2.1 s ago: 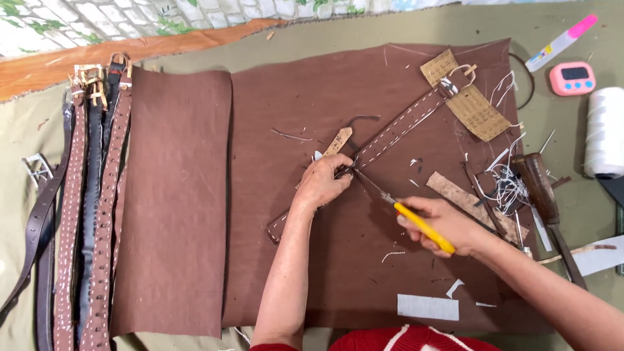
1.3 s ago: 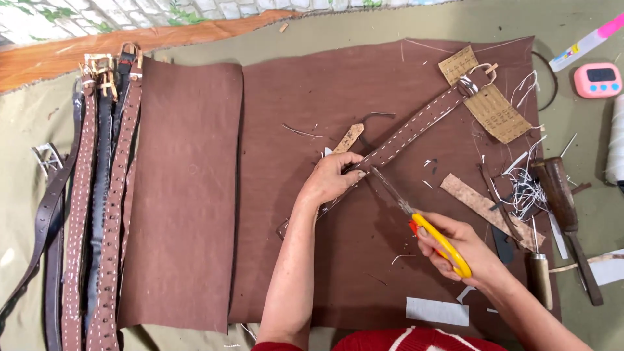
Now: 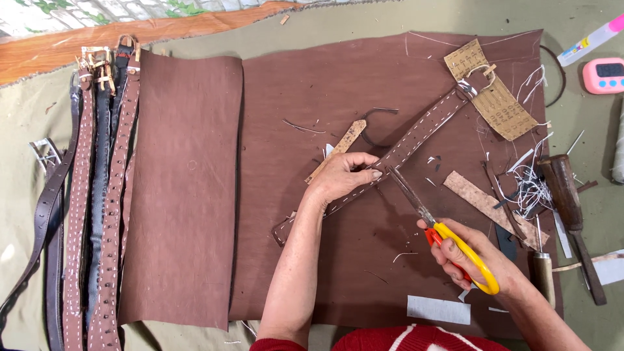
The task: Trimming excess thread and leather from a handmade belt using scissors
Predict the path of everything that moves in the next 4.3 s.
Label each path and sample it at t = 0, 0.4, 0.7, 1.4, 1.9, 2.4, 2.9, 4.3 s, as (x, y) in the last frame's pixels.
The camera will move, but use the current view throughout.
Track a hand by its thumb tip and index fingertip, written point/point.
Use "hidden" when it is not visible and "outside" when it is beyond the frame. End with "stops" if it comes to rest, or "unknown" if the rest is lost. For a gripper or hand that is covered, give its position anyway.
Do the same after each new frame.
left hand: (377, 175)/(384, 166) (378, 176)/(383, 166) (378, 175)/(383, 171) (378, 174)/(380, 182) (378, 168)/(379, 177) (382, 163)/(384, 163) (381, 162)/(384, 164) (381, 155)/(385, 161)
right hand: (441, 237)/(418, 224) (441, 236)/(420, 224) (440, 235)/(423, 224) (430, 231)/(421, 231) (431, 225)/(417, 227) (445, 211)/(419, 226) (428, 201)/(438, 242) (421, 220)/(435, 253)

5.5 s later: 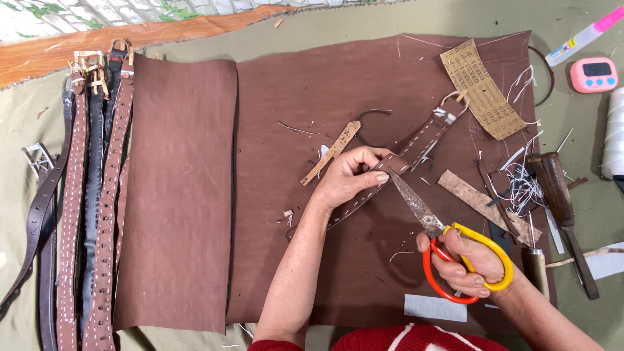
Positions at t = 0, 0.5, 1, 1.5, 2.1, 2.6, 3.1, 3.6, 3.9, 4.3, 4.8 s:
scissors with red and yellow handles: (443, 236) (444, 235) (439, 241) (455, 237) (447, 234) (441, 211) (438, 204) (451, 200) (451, 155) (458, 124) (493, 126)
brown leather belt with white stitching: (392, 167) (394, 168) (397, 170) (400, 168) (399, 163) (399, 165) (396, 166) (395, 162) (401, 161) (417, 157) (409, 143)
left hand: (386, 178)/(379, 175) (389, 176)/(398, 162) (393, 169)/(400, 167) (396, 171)/(398, 166) (395, 163)/(396, 159) (399, 165)/(397, 160) (395, 164)/(392, 159) (393, 158)/(393, 149) (395, 164)/(395, 140) (407, 166)/(396, 137) (392, 182)/(394, 168)
right hand: (452, 233)/(424, 252) (447, 234)/(422, 250) (466, 227)/(413, 253) (503, 235)/(425, 248) (466, 249)/(420, 231) (417, 236)/(444, 205) (419, 221)/(438, 181) (430, 205)/(434, 184) (447, 150)/(432, 147) (420, 140)/(435, 122) (470, 138)/(476, 121)

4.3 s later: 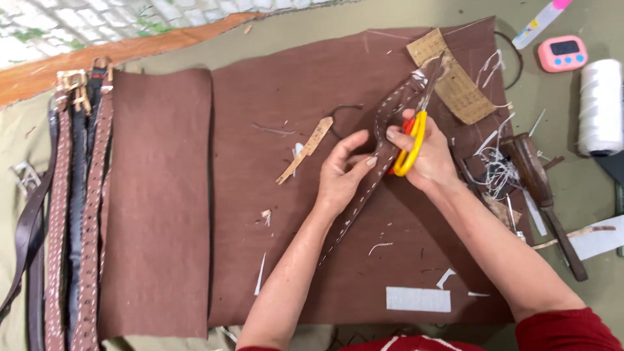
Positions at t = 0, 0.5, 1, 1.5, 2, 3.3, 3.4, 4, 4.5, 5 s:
scissors with red and yellow handles: (421, 115) (451, 114) (428, 206) (420, 204) (421, 203) (431, 205) (425, 207) (424, 203) (431, 201) (430, 204)
brown leather belt with white stitching: (384, 151) (376, 138) (366, 132) (376, 130) (380, 131) (393, 134) (390, 135) (390, 131) (391, 133) (368, 118)
left hand: (374, 160)/(362, 133) (363, 177)/(364, 163) (361, 165)/(357, 149) (367, 166)/(364, 147) (367, 166)/(366, 148) (369, 162)/(373, 151) (368, 164)/(375, 151) (371, 162)/(373, 148) (352, 151)/(355, 147) (354, 152)/(356, 141)
right hand: (386, 133)/(401, 115) (430, 127)/(436, 111) (438, 191)/(413, 222) (434, 193)/(407, 217) (435, 192)/(408, 216) (448, 182)/(415, 219) (435, 190)/(405, 222) (440, 185)/(407, 219) (446, 184)/(409, 217) (436, 197)/(409, 219)

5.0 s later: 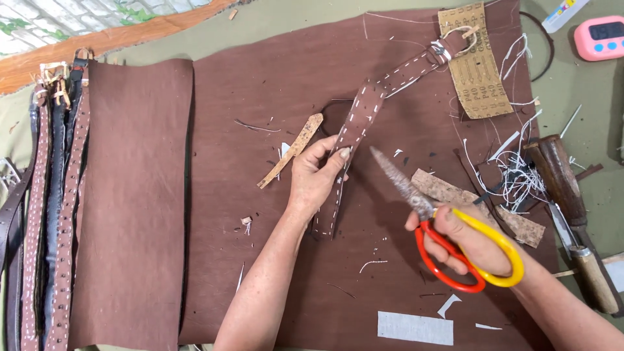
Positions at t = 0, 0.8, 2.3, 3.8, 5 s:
scissors with red and yellow handles: (432, 215) (429, 218) (421, 219) (421, 226) (444, 213)
brown leather belt with white stitching: (363, 112) (383, 117) (399, 128) (400, 127) (337, 102)
left hand: (346, 151)/(348, 138) (362, 163)/(362, 147) (365, 167)/(369, 150) (370, 172)/(373, 154) (343, 146)/(344, 144)
right hand: (439, 207)/(407, 230) (435, 208)/(403, 234) (426, 203)/(396, 230) (407, 235)/(418, 224) (460, 203)/(411, 228)

